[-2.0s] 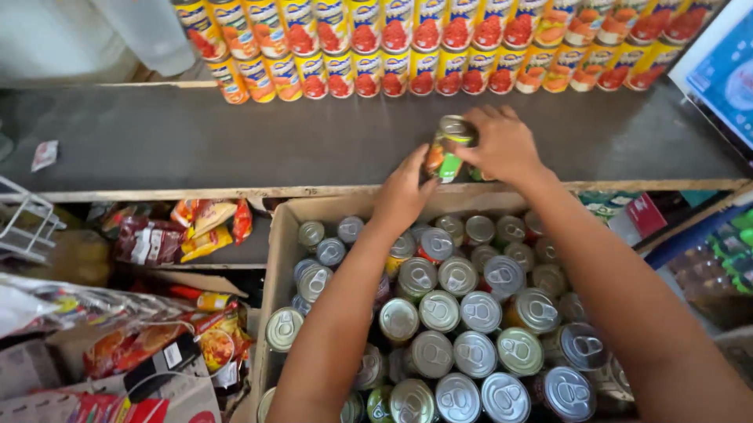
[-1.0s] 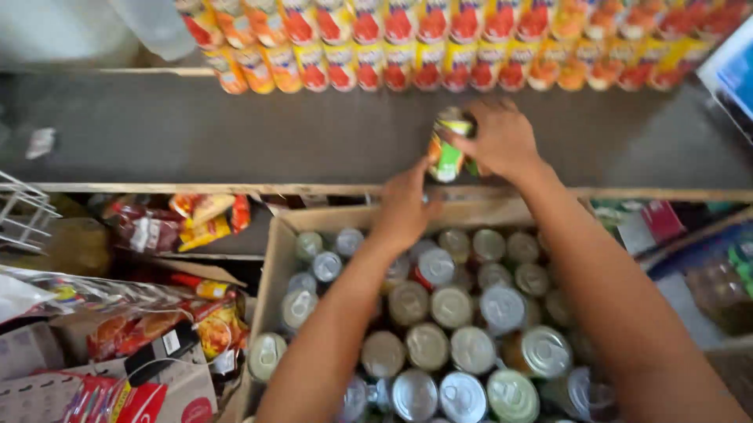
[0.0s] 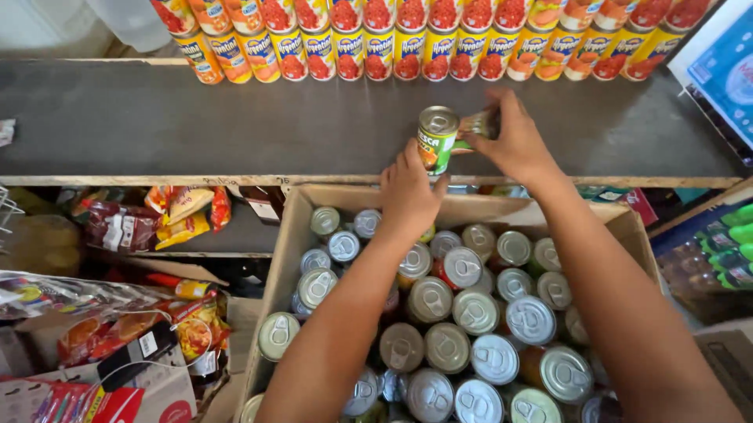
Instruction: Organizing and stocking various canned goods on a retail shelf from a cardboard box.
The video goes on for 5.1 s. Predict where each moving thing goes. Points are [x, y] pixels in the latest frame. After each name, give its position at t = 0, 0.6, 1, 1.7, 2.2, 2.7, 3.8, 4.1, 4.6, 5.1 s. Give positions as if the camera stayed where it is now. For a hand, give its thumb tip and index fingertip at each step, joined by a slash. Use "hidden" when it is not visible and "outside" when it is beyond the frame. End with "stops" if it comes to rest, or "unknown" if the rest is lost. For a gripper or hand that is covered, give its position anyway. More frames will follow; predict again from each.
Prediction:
green Fresca tuna can: [435, 139] [422, 136] [410, 139] [423, 138] [422, 150] stops
green Fresca tuna can: [475, 129] [458, 137] [468, 141] [461, 138] [460, 150] stops
red Uni-Pak squid can: [459, 269] [459, 269] [459, 269] [459, 269] [459, 269] [420, 269] [382, 102] [378, 129] [390, 138] [387, 129]
red Uni-Pak squid can: [529, 320] [529, 320] [529, 320] [529, 320] [529, 320] [484, 302] [534, 125] [507, 149] [512, 142] [507, 137]
left hand: [447, 180]/[413, 137] [429, 165]/[403, 141] [420, 169]/[391, 126] [424, 163]/[405, 125] [465, 242]/[450, 214] [441, 273]/[435, 261] [378, 96]/[365, 66] [380, 121]/[370, 87] [397, 153]/[373, 103] [393, 151]/[376, 124]
right hand: [470, 136]/[492, 94] [448, 159]/[470, 118] [453, 169]/[477, 129] [460, 164]/[463, 127] [470, 259]/[466, 237] [478, 333]/[451, 299] [542, 127]/[550, 98] [509, 140]/[518, 112] [503, 165]/[516, 134] [496, 165]/[506, 133]

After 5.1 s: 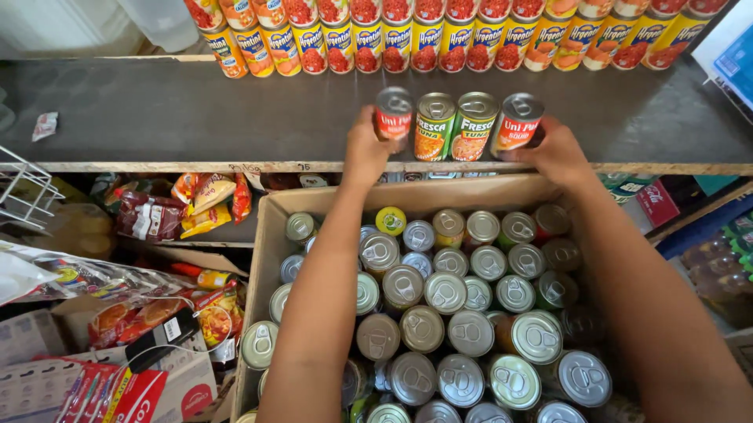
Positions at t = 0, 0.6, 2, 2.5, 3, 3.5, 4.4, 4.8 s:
green Fresca tuna can: [433, 127] [433, 127] [426, 137] stops
green Fresca tuna can: [473, 127] [473, 127] [459, 138] stops
red Uni-Pak squid can: [394, 118] [436, 81] stops
red Uni-Pak squid can: [516, 126] [493, 83] [482, 78] stops
left hand: [400, 140]/[383, 113] [437, 109]/[411, 64] [437, 121]/[421, 97] [439, 130]/[416, 97] [431, 118]/[419, 93] [426, 116]/[413, 85] [436, 114]/[419, 80] [431, 113]/[418, 81]
right hand: [504, 154]/[515, 121] [477, 115]/[492, 77] [467, 119]/[471, 97] stops

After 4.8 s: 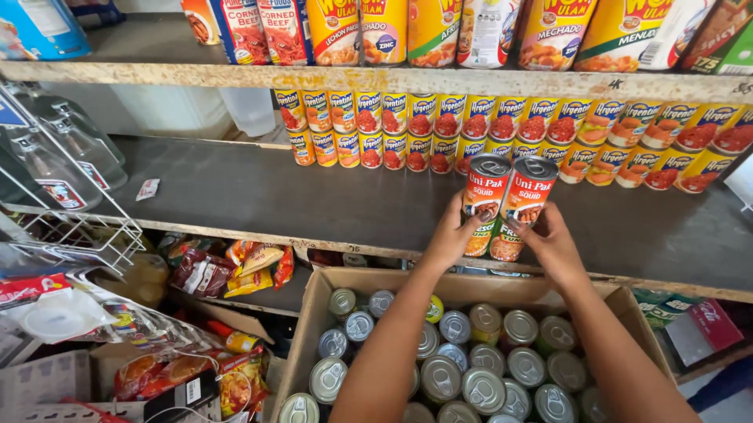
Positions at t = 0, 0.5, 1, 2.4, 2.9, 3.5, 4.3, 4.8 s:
red Uni-Pak squid can: [486, 188] [485, 188] [491, 185] [477, 233] stops
red Uni-Pak squid can: [528, 192] [527, 192] [533, 190] [513, 231] stops
yellow Wow Ulam can: [440, 378] [440, 378] [440, 378] [418, 334] [435, 324] [438, 320] [437, 310] [484, 334]
green Fresca tuna can: hidden hidden hidden [491, 365] [515, 335] stops
white Young's Town mackerel can: outside outside outside outside outside [497, 414] [481, 414] [479, 396]
left hand: [484, 214]/[474, 186] [486, 215]/[470, 187] [488, 216]/[473, 190] [431, 311]/[423, 307] [453, 331]/[447, 304] [454, 339]/[449, 295] [449, 325]/[443, 269] [486, 337]/[484, 293]
right hand: [516, 225]/[523, 204] [514, 221]/[522, 205] [518, 222]/[527, 204] [498, 355]/[490, 329] [508, 348]/[509, 308] outside/[469, 364] outside/[454, 399] [593, 324]/[574, 290]

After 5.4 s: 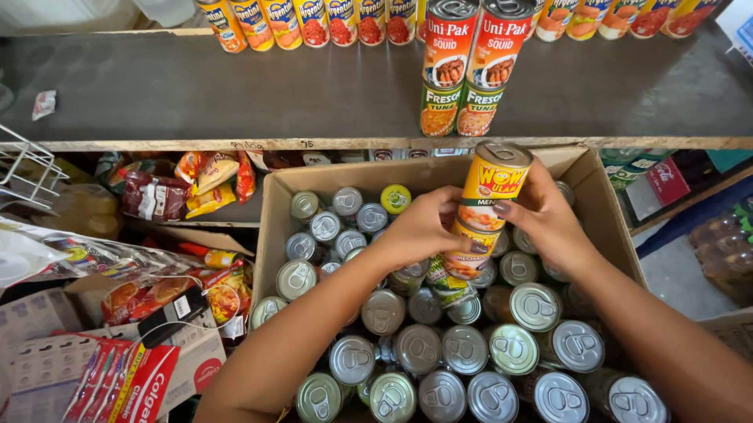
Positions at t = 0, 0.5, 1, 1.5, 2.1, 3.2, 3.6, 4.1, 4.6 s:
yellow Wow Ulam can: [471, 249] [408, 197] [393, 202] stops
yellow Wow Ulam menudo can: [492, 188] [410, 151] [396, 156] [395, 163] stops
green Fresca tuna can: [484, 211] [484, 211] [481, 207] [510, 176] stops
white Young's Town mackerel can: [449, 287] [449, 287] [449, 287] [449, 287] [449, 287] [452, 217] stops
yellow-orange label can: [529, 307] [529, 307] [529, 307] [529, 307] [529, 307] [512, 305] [496, 256] [481, 208] [481, 208]
white Young's Town mackerel can: [575, 345] [575, 345] [575, 345] [575, 345] [575, 345] [575, 345] [575, 345] [575, 345] [560, 333]
left hand: [477, 250]/[478, 203] [413, 206]/[409, 149] [400, 208]/[389, 149] [405, 204]/[393, 152] [377, 168]/[353, 132] [447, 240]/[464, 207] [448, 238]/[464, 208] [460, 250]/[475, 220] [511, 375]/[534, 353]
right hand: [499, 206]/[501, 159] [494, 195]/[501, 154] [474, 225]/[476, 174] [475, 228]/[469, 180] [443, 280]/[446, 254] [554, 347]/[492, 317] [519, 275]/[485, 239] [537, 297]/[512, 241] [567, 363]/[539, 311]

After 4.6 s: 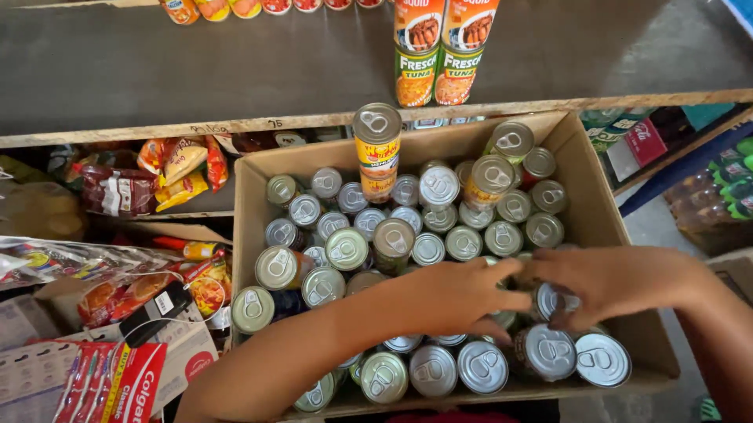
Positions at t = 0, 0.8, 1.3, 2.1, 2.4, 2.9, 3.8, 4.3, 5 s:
white Young's Town mackerel can: [500, 308] [458, 238] [454, 247] [462, 239] [465, 241] [468, 189] [447, 178] [453, 171] [461, 180]
white Young's Town mackerel can: [551, 302] [496, 226] [496, 198] [488, 201] [513, 182] [537, 197] [490, 255] [479, 242] [480, 254]
left hand: [503, 347]/[525, 323] [455, 262]/[481, 214] [460, 271]/[453, 205] [478, 255]/[457, 187] [468, 275]/[467, 179] [439, 195]/[421, 92] [419, 180]/[433, 101] [456, 184]/[449, 134] [458, 198]/[467, 142]
right hand: [557, 329]/[527, 279] [507, 252]/[482, 205] [495, 211]/[504, 154] [500, 212]/[482, 154] [524, 190]/[527, 130] [549, 153]/[518, 157] [503, 200]/[437, 220] [503, 207]/[455, 194] [495, 228]/[459, 186]

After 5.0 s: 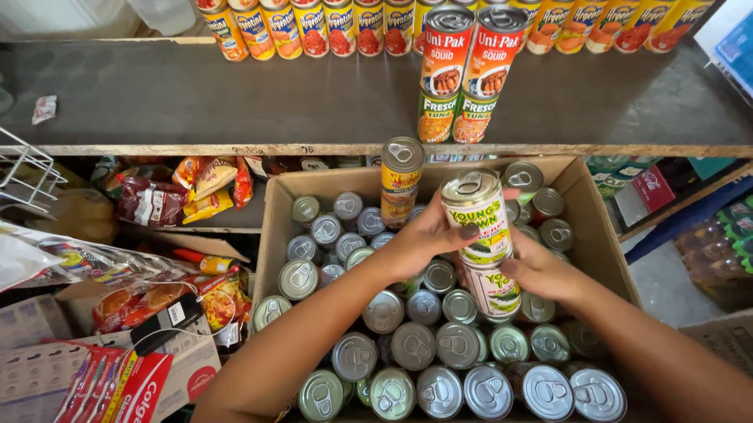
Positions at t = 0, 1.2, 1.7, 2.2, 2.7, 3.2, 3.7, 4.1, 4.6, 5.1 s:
yellow Wow Ulam can: [398, 209] [398, 209] [398, 209] [402, 218] [414, 224] [408, 200] [330, 113] [341, 119] [340, 131] [340, 131]
yellow Wow Ulam menudo can: [402, 167] [402, 167] [402, 167] [404, 172] [431, 201] [419, 176] [305, 63] [328, 68] [330, 89] [330, 89]
green Fresca tuna can: [521, 181] [521, 181] [521, 181] [521, 181] [521, 181] [521, 181] [521, 181] [521, 181] [521, 181] [526, 197]
yellow-orange label can: [489, 211] [489, 211] [489, 211] [486, 226] [489, 231] [486, 225] [492, 224] [489, 220] [503, 228] [503, 228]
white Young's Town mackerel can: [476, 216] outside [362, 55] [372, 72] stops
white Young's Town mackerel can: [493, 288] [373, 81] [366, 117] [372, 120] stops
green and red label can with gold lid: [411, 272] [411, 272] [411, 272] [411, 272] [411, 272] [411, 272] [411, 272] [411, 272] [424, 275] [431, 254]
left hand: [473, 232]/[483, 183] [375, 64]/[365, 30] [367, 101]/[353, 75] [418, 178]/[389, 129] [425, 229]/[415, 187] [423, 207]/[407, 179] [334, 97]/[314, 82] [347, 102]/[327, 82] [431, 305]/[443, 256] [449, 250]/[429, 217]
right hand: [508, 264]/[475, 223] [516, 148]/[538, 110] [501, 209]/[500, 174] [475, 229]/[469, 188] [488, 248]/[472, 209] [480, 239]/[472, 206] [482, 236]/[476, 207] [484, 237]/[473, 204] [547, 186]/[533, 163] [528, 204]/[520, 172]

